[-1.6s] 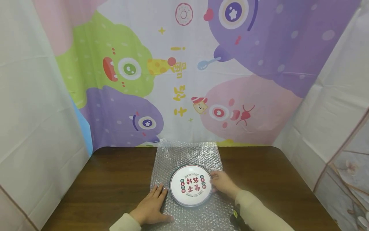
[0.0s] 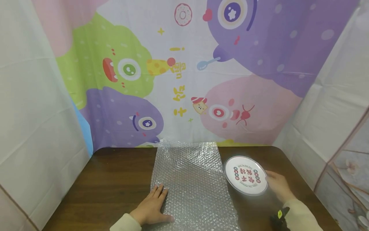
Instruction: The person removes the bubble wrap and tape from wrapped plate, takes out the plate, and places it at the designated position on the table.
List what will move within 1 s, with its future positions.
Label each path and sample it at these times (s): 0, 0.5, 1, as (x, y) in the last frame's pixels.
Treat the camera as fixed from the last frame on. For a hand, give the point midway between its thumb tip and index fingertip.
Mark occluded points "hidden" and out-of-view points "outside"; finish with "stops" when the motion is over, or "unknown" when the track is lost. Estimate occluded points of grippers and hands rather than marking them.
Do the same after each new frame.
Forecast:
white round plate with red Chinese characters: (246, 175) (257, 180) (257, 182)
right hand: (259, 171) (271, 175) (272, 177)

